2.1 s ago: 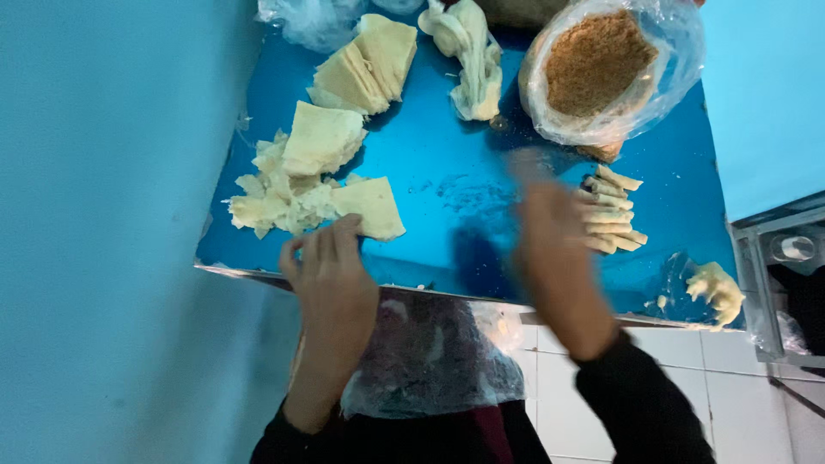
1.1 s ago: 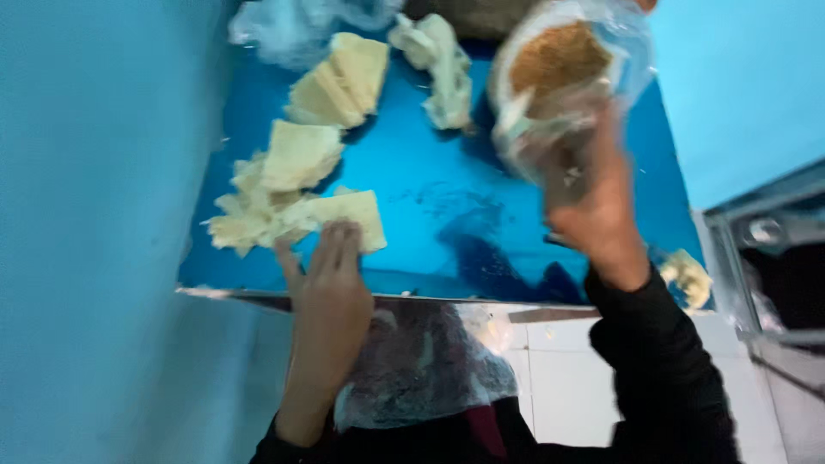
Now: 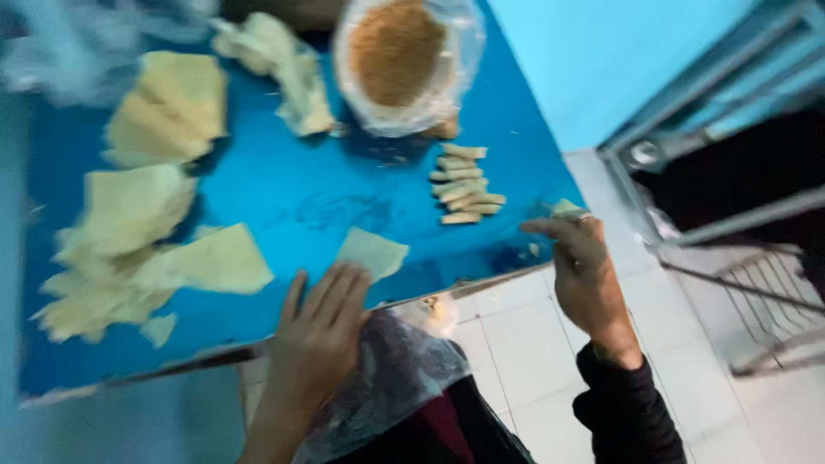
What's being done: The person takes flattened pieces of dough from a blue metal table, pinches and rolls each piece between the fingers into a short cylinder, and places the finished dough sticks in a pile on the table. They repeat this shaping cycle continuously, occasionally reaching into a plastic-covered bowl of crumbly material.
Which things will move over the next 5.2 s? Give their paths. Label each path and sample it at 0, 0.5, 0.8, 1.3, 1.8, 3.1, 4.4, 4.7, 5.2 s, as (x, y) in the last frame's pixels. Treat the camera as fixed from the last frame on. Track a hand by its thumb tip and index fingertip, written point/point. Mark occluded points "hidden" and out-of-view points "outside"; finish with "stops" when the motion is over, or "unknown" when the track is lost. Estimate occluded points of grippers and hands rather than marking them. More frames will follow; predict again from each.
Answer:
thin dough wrapper (rolled into a stick): (371, 255) (367, 244) (367, 244) (367, 244) (367, 244) (364, 246) (352, 243) (345, 237) (341, 237)
left hand: (366, 313)/(363, 275) (364, 304)/(359, 266) (369, 300)/(360, 264) (365, 303)/(360, 267) (332, 270)/(318, 261) (347, 264)/(337, 254) (349, 237)/(354, 236) (342, 254)/(345, 235) (349, 267)/(349, 245)
right hand: (559, 248)/(525, 228) (389, 224)/(354, 204) (406, 246)/(362, 243) (383, 71)/(376, 46) (379, 66)/outside (409, 240)/(388, 196) (377, 231)/(353, 178) (379, 234)/(354, 192) (383, 241)/(364, 197)

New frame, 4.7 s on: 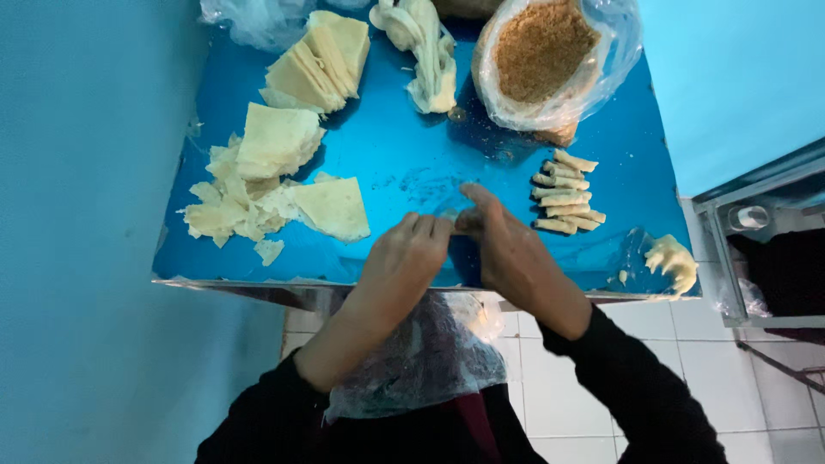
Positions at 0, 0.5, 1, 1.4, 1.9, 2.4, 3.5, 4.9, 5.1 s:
thin dough wrapper (rolled into a stick): (454, 227) (453, 228) (445, 207) (619, 174) stops
thin dough wrapper (rolled into a stick): hidden hidden hidden (338, 203) (318, 192) (318, 193) (500, 135) (452, 241) (452, 241)
small stack of dough wrapper pieces: (333, 206) (333, 206) (333, 206) (333, 206) (302, 193) (302, 195) (340, 209) stops
left hand: (430, 242)/(439, 224) (435, 256)/(441, 235) (382, 216)/(359, 183) (323, 223)/(322, 198) (302, 219)/(295, 203) (304, 223)/(300, 207) (316, 240)/(329, 210) (434, 294)/(435, 268) (434, 293)/(432, 266)
right hand: (474, 232)/(464, 186) (474, 240)/(470, 193) (464, 218)/(461, 164) (391, 225)/(381, 179) (327, 219)/(317, 169) (327, 221)/(319, 169) (523, 108)/(542, 68) (517, 253)/(473, 234) (479, 235)/(439, 216)

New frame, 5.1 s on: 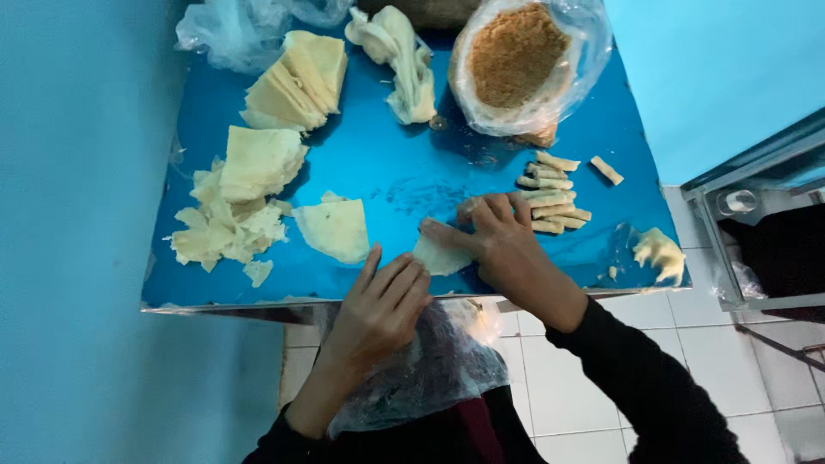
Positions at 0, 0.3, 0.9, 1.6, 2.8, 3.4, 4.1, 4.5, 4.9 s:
thin dough wrapper (rolled into a stick): (442, 251) (442, 251) (442, 251) (442, 251) (442, 251) (441, 240) (435, 231) (440, 237) (437, 227)
left hand: (429, 299)/(425, 273) (427, 300)/(425, 274) (427, 296)/(426, 272) (414, 273)/(402, 256) (412, 263)/(403, 263) (429, 283)/(439, 257) (429, 267)/(434, 252) (430, 240)/(431, 240) (415, 257)/(421, 243)
right hand: (469, 239)/(428, 223) (473, 230)/(446, 216) (547, 99)/(525, 76) (481, 81)/(491, 30) (487, 250)/(467, 210) (488, 258)/(460, 209) (456, 243)/(436, 187) (461, 234)/(450, 181) (457, 236)/(446, 199)

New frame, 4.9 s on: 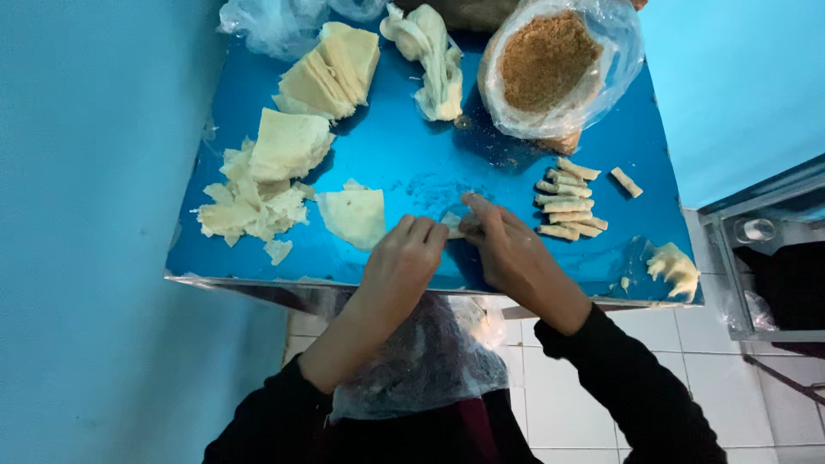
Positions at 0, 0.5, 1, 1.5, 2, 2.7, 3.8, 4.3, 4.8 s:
thin dough wrapper (rolled into a stick): (454, 227) (453, 243) (445, 229) (548, 189) stops
thin dough wrapper (rolled into a stick): hidden (357, 216) (357, 216) (346, 214) (364, 201) (436, 237) (510, 194) (452, 238) (445, 247)
thin triangular dough wrapper: hidden hidden hidden hidden (364, 197) (434, 231) (375, 225) (326, 197) (326, 197)
small stack of dough wrapper pieces: (352, 215) (352, 215) (352, 215) (346, 210) (355, 194) (362, 207) stops
left hand: (429, 255)/(436, 241) (441, 275)/(432, 242) (361, 217)/(343, 187) (333, 240)/(334, 211) (351, 253)/(367, 210) (430, 247)/(427, 213) (357, 218)/(352, 220) (431, 282)/(442, 259) (423, 288)/(434, 268)
right hand: (472, 238)/(466, 200) (483, 259)/(467, 226) (459, 236)/(454, 182) (370, 240)/(369, 181) (384, 201)/(387, 157) (448, 242)/(462, 182) (538, 199)/(561, 156) (501, 247)/(494, 199) (488, 235)/(431, 217)

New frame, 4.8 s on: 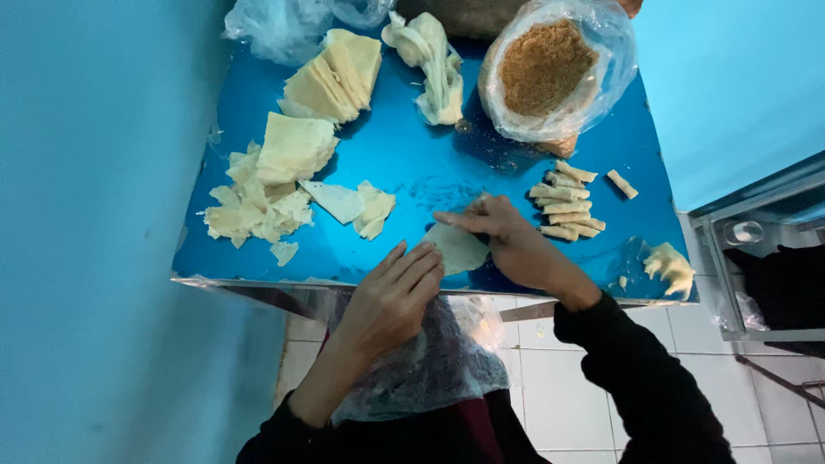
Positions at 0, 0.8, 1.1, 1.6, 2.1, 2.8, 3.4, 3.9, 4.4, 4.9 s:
left hand: (427, 287)/(438, 268) (433, 287)/(438, 268) (434, 288)/(438, 268) (433, 292)/(440, 270) (422, 267)/(416, 250) (421, 260)/(409, 254) (436, 258)/(428, 250) (434, 274)/(442, 258) (435, 251)/(437, 241) (438, 243)/(440, 242)
right hand: (490, 236)/(435, 218) (512, 237)/(461, 226) (488, 227)/(455, 211) (552, 90)/(539, 67) (508, 91)/(546, 26) (465, 258)/(444, 226) (488, 252)/(486, 201) (484, 267)/(474, 212) (455, 245)/(433, 181) (464, 242)/(461, 186)

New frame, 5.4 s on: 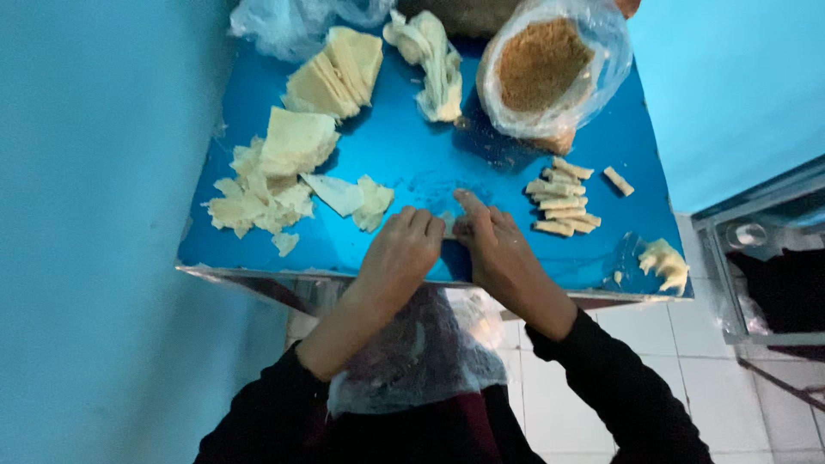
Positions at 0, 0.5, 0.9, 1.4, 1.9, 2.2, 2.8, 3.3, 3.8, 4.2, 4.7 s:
thin dough wrapper (rolled into a stick): (449, 228) (450, 236) (596, 190) stops
thin triangular dough wrapper: (334, 193) (334, 193) (323, 188) (310, 180) (360, 194) (416, 212) (474, 248) (461, 244) (463, 248) (464, 246) (451, 250)
left hand: (424, 247)/(429, 239) (431, 274)/(430, 235) (360, 206)/(350, 171) (306, 186)/(315, 168) (347, 186)/(353, 173) (421, 217)/(418, 194) (435, 213)/(438, 214) (451, 228)/(449, 230) (445, 229)/(446, 214) (447, 238)/(443, 217) (451, 243)/(462, 234)
right hand: (468, 240)/(459, 193) (484, 263)/(462, 221) (476, 228)/(473, 168) (446, 207)/(436, 166) (381, 189)/(385, 131) (425, 190)/(430, 135) (471, 213)/(467, 154) (476, 236)/(482, 178) (481, 232)/(487, 174) (480, 230)/(488, 173) (489, 228)/(507, 165)

